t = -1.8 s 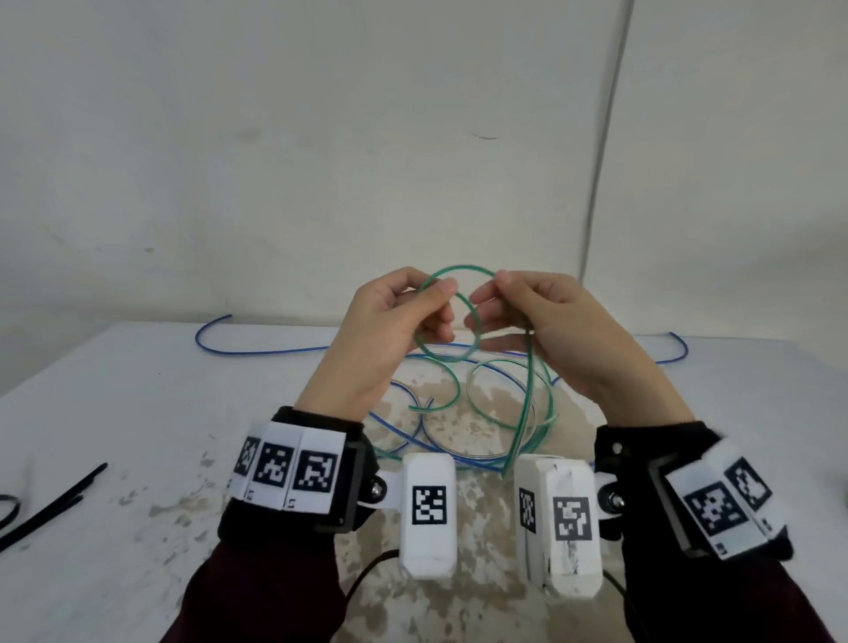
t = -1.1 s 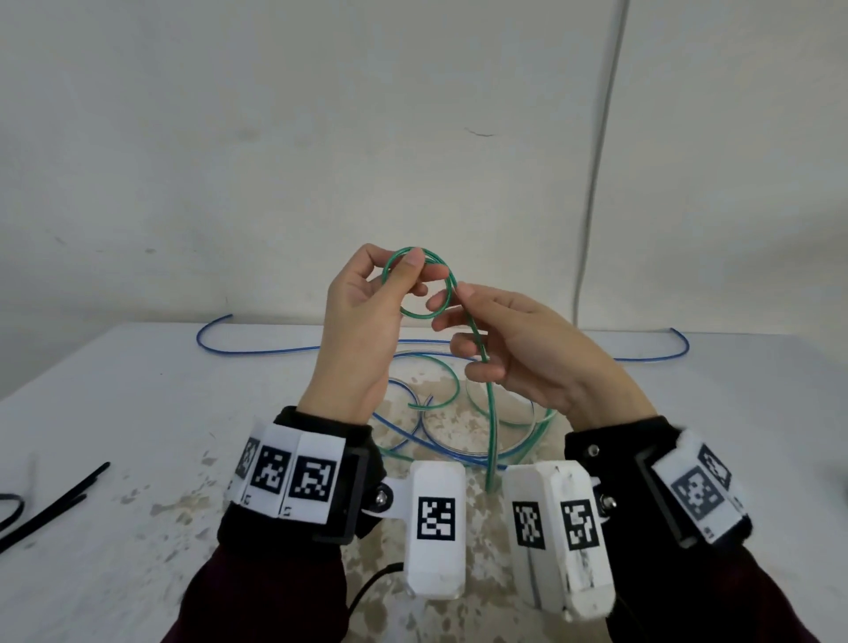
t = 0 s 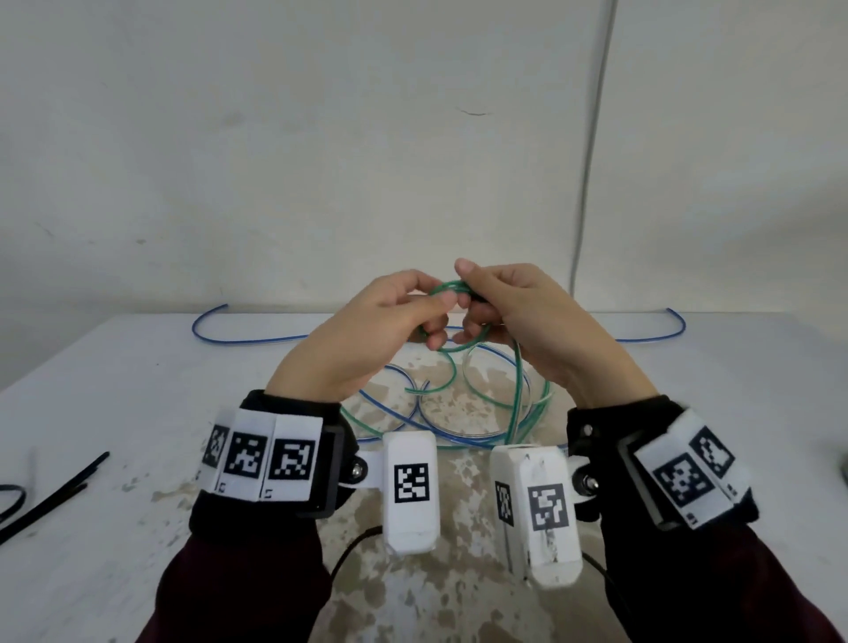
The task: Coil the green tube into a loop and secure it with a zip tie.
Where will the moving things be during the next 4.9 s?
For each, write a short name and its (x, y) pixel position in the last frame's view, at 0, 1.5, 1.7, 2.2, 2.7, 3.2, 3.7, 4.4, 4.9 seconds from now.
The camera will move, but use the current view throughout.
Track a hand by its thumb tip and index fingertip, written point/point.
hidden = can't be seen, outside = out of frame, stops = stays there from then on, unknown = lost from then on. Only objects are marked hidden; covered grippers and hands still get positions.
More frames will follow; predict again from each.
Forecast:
green tube: (454, 318) (447, 318) (466, 291) (462, 303) (419, 286) (412, 282) (418, 281) (430, 307) (423, 287)
left hand: (453, 292)/(462, 301) (433, 271)/(443, 308) (436, 292)/(452, 283) (438, 291)/(453, 298) (387, 244)/(393, 270) (381, 234)/(393, 273) (387, 232)/(393, 273) (418, 245)/(422, 297) (394, 236)/(402, 284)
right hand: (458, 261)/(459, 303) (448, 266)/(457, 308) (470, 240)/(472, 285) (458, 253)/(467, 297) (444, 258)/(426, 289) (440, 258)/(416, 291) (443, 241)/(440, 299) (442, 254)/(437, 305) (447, 247)/(423, 293)

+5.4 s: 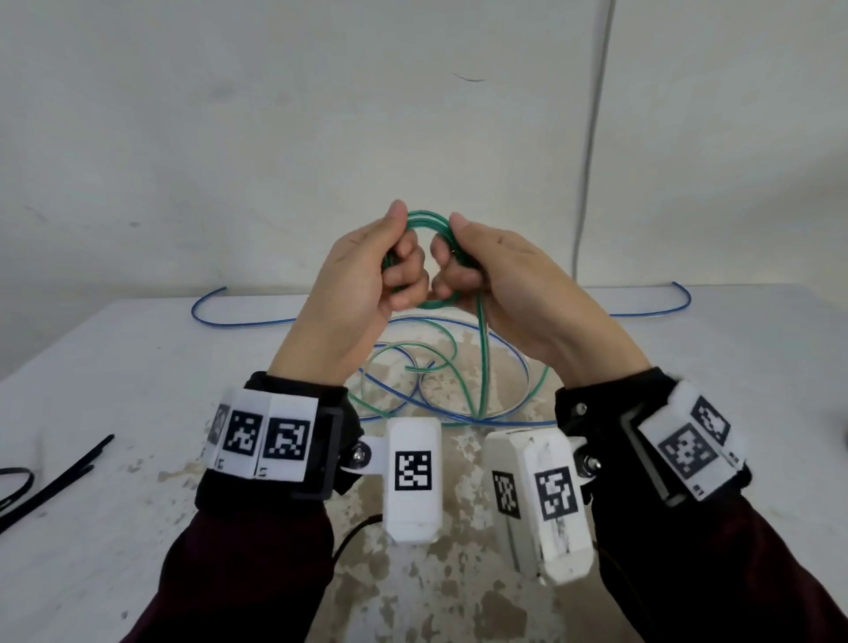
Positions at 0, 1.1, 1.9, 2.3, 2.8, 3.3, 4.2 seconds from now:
green tube: (425, 260) (424, 270) (392, 270) (403, 246) (427, 260) (435, 266) (428, 254)
left hand: (400, 209)/(400, 261) (411, 215)/(404, 263) (399, 209)/(382, 259) (391, 184)/(389, 240) (411, 210)/(415, 256) (416, 215)/(423, 265) (404, 200)/(405, 250)
right hand: (450, 217)/(435, 261) (440, 224)/(426, 269) (449, 246)/(424, 264) (439, 228)/(412, 248) (456, 222)/(452, 255) (453, 212)/(451, 261) (449, 211)/(419, 245)

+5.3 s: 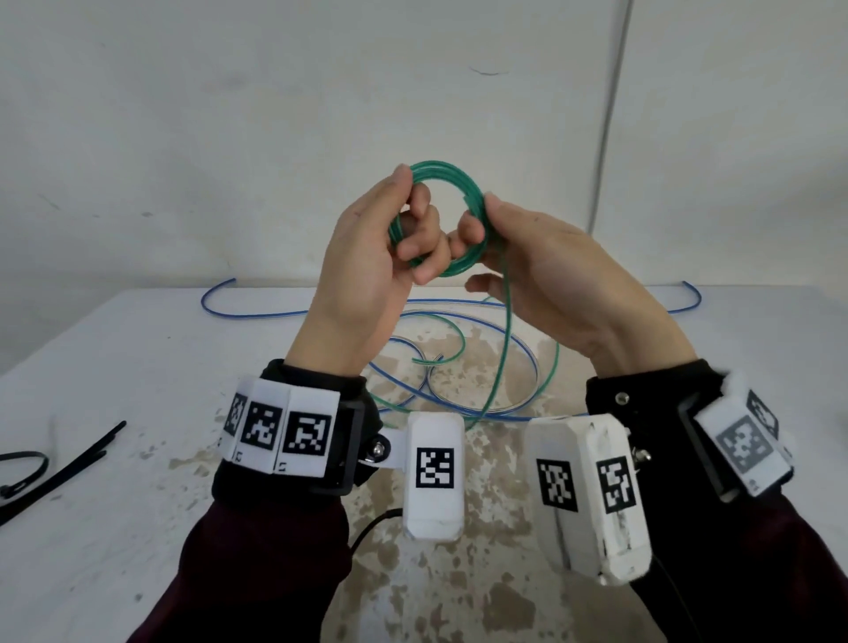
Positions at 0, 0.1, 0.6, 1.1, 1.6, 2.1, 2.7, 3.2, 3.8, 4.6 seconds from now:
green tube: (440, 219) (447, 226) (451, 257) (479, 267) (460, 266) (463, 265) (447, 240) (448, 266) (441, 256) (434, 248)
left hand: (403, 174)/(418, 222) (410, 187)/(421, 231) (435, 199)/(441, 247) (460, 223)/(465, 264) (445, 206)/(452, 257) (454, 198)/(452, 258) (419, 181)/(425, 235) (441, 201)/(423, 260) (420, 194)/(414, 252) (406, 185)/(415, 239)
right hand: (482, 197)/(475, 239) (491, 193)/(488, 238) (471, 198)/(454, 253) (486, 199)/(488, 252) (475, 199)/(474, 251) (473, 191)/(484, 252) (482, 196)/(460, 236) (463, 206)/(455, 251) (463, 203)/(444, 256) (468, 207)/(435, 252)

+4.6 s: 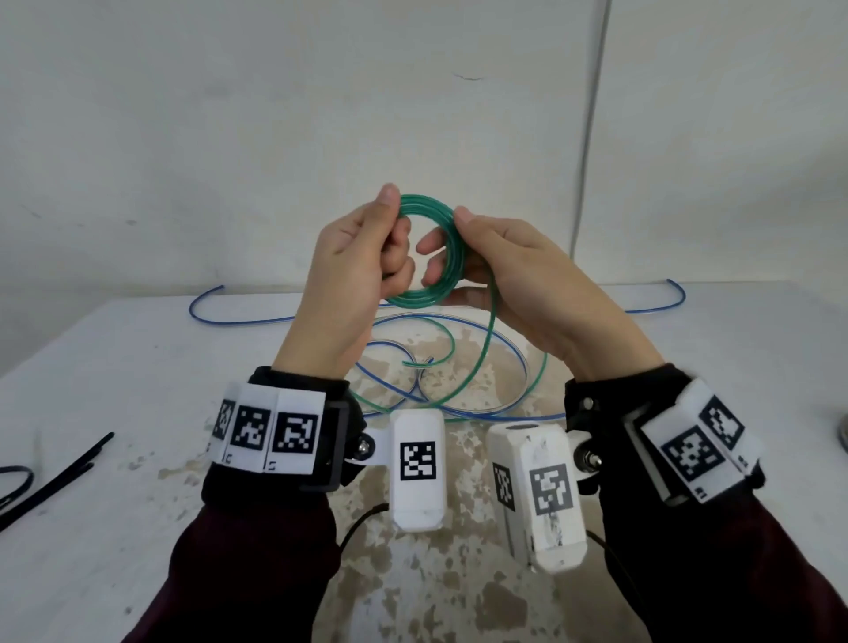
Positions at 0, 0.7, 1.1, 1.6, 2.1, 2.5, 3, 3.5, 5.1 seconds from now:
green tube: (419, 252) (417, 250) (447, 298) (426, 260) (431, 242) (442, 313) (418, 259) (436, 256) (141, 434)
left hand: (390, 191)/(399, 244) (388, 191)/(394, 242) (430, 239)/(423, 294) (398, 204)/(390, 248) (390, 195)/(402, 240) (429, 239)/(451, 266) (393, 208)/(405, 210) (392, 219)/(409, 210) (39, 434)/(27, 448)
right hand: (451, 211)/(420, 256) (452, 220)/(420, 255) (447, 238)/(452, 285) (458, 222)/(417, 258) (472, 213)/(435, 245) (438, 241)/(439, 305) (460, 221)/(426, 248) (469, 211)/(450, 248) (164, 366)/(148, 415)

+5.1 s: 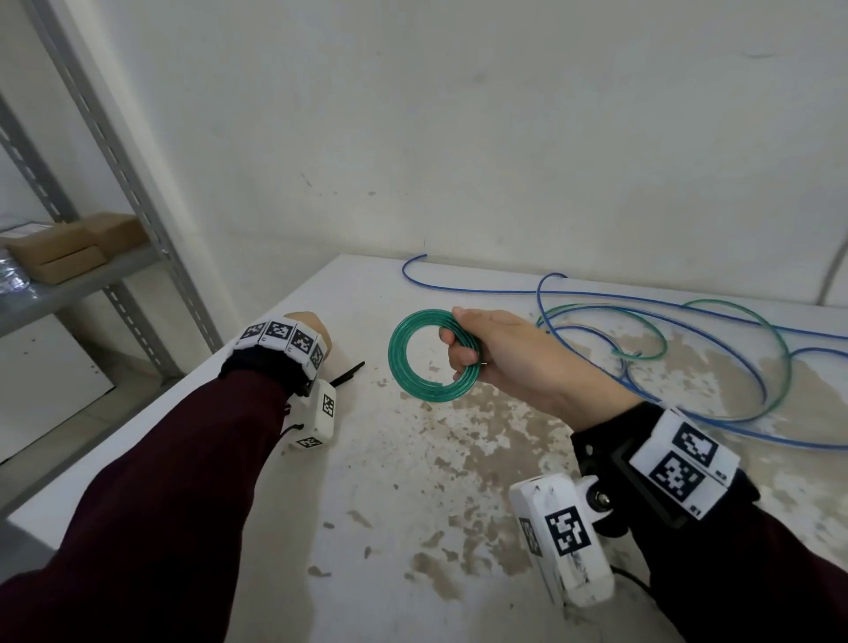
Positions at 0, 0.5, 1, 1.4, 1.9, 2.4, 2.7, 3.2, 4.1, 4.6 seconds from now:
green tube: (435, 355) (467, 332) (734, 263) (811, 259) (722, 322) (725, 330) (715, 300) (687, 304) stops
white zip tie: hidden (388, 298) (648, 200) (676, 268) (703, 297) (735, 325) (728, 281) (729, 269) stops
left hand: (317, 344)/(311, 353) (392, 283)/(392, 294) (637, 195)/(641, 208) (678, 255)/(661, 237) (697, 241)/(713, 235) (727, 267)/(717, 286) (708, 242)/(710, 258) (696, 240)/(710, 248) (702, 234)/(719, 232) (712, 237)/(726, 238)
right hand: (454, 306)/(445, 341) (492, 281)/(481, 319) (786, 204)/(774, 249) outside (743, 263)/(736, 311) (745, 264)/(739, 279) (746, 292)/(734, 254) (740, 244)/(738, 298) (736, 262)/(756, 300) (733, 263)/(758, 301)

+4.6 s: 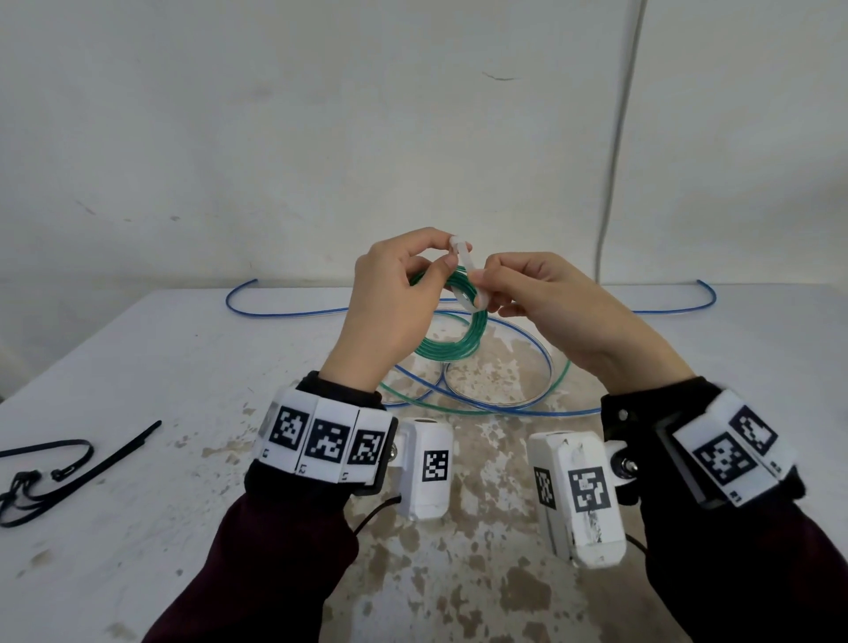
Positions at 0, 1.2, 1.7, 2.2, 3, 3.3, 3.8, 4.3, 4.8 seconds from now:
green tube: (444, 314) (451, 312) (460, 325) (516, 344) (474, 338) (481, 338) (520, 331) (496, 329) (526, 324)
white zip tie: (472, 276) (486, 278) (501, 287) (554, 260) (510, 248) (514, 239) (535, 237) (513, 223) (559, 202)
left hand: (453, 249)/(465, 248) (468, 256)/(486, 261) (485, 269)/(503, 274) (525, 277)/(534, 304) (480, 272)/(508, 281) (508, 251)/(521, 287) (507, 272)/(536, 272) (494, 265)/(529, 282) (555, 243)/(574, 262)
right hand: (469, 272)/(486, 306) (477, 254)/(491, 291) (496, 250)/(501, 257) (576, 194)/(573, 204) (505, 235)/(496, 248) (505, 228)/(498, 243) (533, 216)/(524, 235) (504, 215)/(496, 240) (547, 179)/(539, 219)

